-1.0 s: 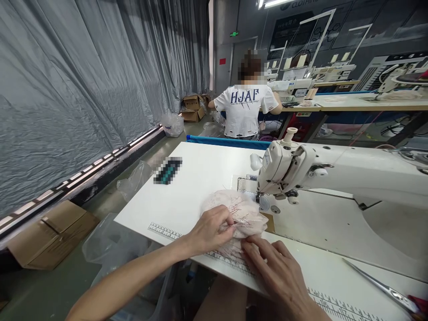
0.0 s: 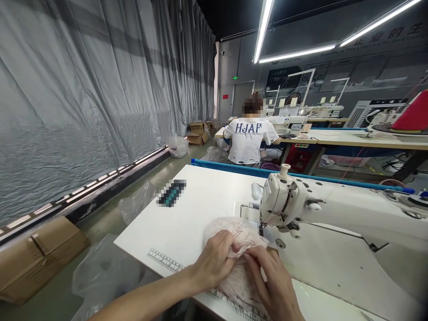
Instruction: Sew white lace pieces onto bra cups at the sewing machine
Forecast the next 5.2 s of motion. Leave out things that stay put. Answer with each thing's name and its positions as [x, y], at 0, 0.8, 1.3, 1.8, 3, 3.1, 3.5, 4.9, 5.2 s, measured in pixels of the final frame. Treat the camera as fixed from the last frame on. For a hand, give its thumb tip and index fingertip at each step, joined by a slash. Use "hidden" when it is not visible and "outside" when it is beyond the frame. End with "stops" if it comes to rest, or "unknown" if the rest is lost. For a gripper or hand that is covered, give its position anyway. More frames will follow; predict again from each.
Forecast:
small stack of pale pink lace pieces: [239, 236] [200, 204] stops
large stack of pale pink lace pieces: [237, 281] [237, 281] [233, 255] [236, 260] [230, 251] [230, 251] [231, 251] [227, 247] [226, 248]
left hand: [235, 253]/[234, 251] [202, 214]/[211, 206] [248, 296]/[253, 269] [240, 258]/[246, 261] [236, 269]/[240, 270] [239, 278]/[240, 271] [233, 251]/[232, 240] [229, 265]/[233, 266] [229, 267]/[231, 268]
right hand: [251, 259]/[245, 255] [256, 297]/[246, 292] [259, 288]/[249, 284] [255, 303]/[252, 299] [248, 287]/[246, 294] [250, 285]/[247, 293] [240, 290]/[234, 286] [237, 278]/[235, 273] [240, 279]/[238, 281]

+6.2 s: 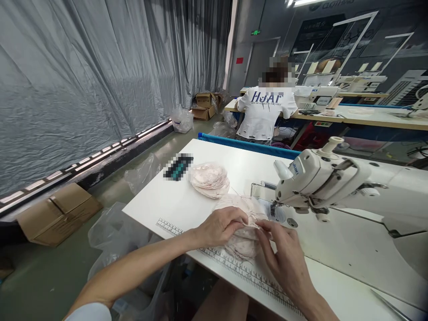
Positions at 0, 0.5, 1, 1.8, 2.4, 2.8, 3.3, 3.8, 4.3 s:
large stack of pale pink lace pieces: [242, 227] [242, 224] [242, 223] [242, 221] stops
left hand: [242, 225]/[247, 225] [234, 228]/[246, 238] [244, 245]/[243, 240] [232, 224]/[240, 234] [242, 229]/[238, 227] [239, 233]/[236, 231] [239, 245]/[236, 236] [233, 224]/[236, 217] [230, 226]/[240, 235]
right hand: [261, 232]/[259, 225] [250, 249]/[243, 247] [258, 247]/[248, 240] [252, 245]/[245, 241] [240, 251]/[240, 247] [244, 248]/[238, 246] [249, 241]/[244, 243] [244, 243]/[239, 239] [247, 242]/[240, 241]

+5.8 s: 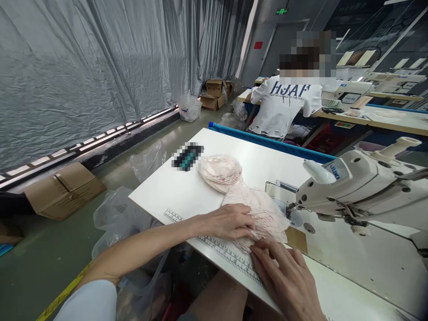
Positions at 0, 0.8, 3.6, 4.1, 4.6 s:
small stack of pale pink lace pieces: [220, 172] [220, 172] [223, 171] [226, 194] hidden
large stack of pale pink lace pieces: [255, 218] [256, 218] [224, 182] [220, 205] hidden
left hand: [254, 236]/[249, 231] [252, 237]/[249, 234] [219, 164]/[217, 159] unknown

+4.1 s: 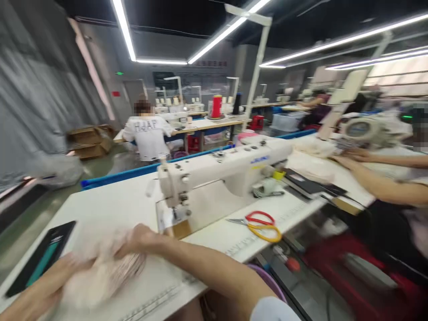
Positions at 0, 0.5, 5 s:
small stack of pale pink lace pieces: [100, 263] [266, 244] hidden
large stack of pale pink lace pieces: [106, 278] [292, 254] hidden
right hand: [116, 252]/[124, 242] [326, 257]/[280, 228] outside

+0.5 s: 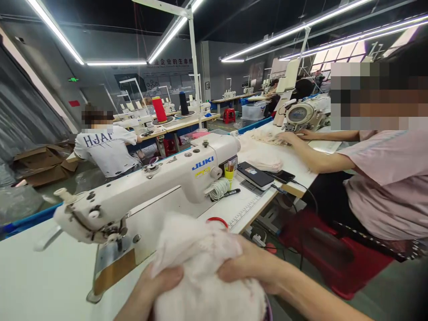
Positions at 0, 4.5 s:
right hand: [224, 287]/[195, 251] outside

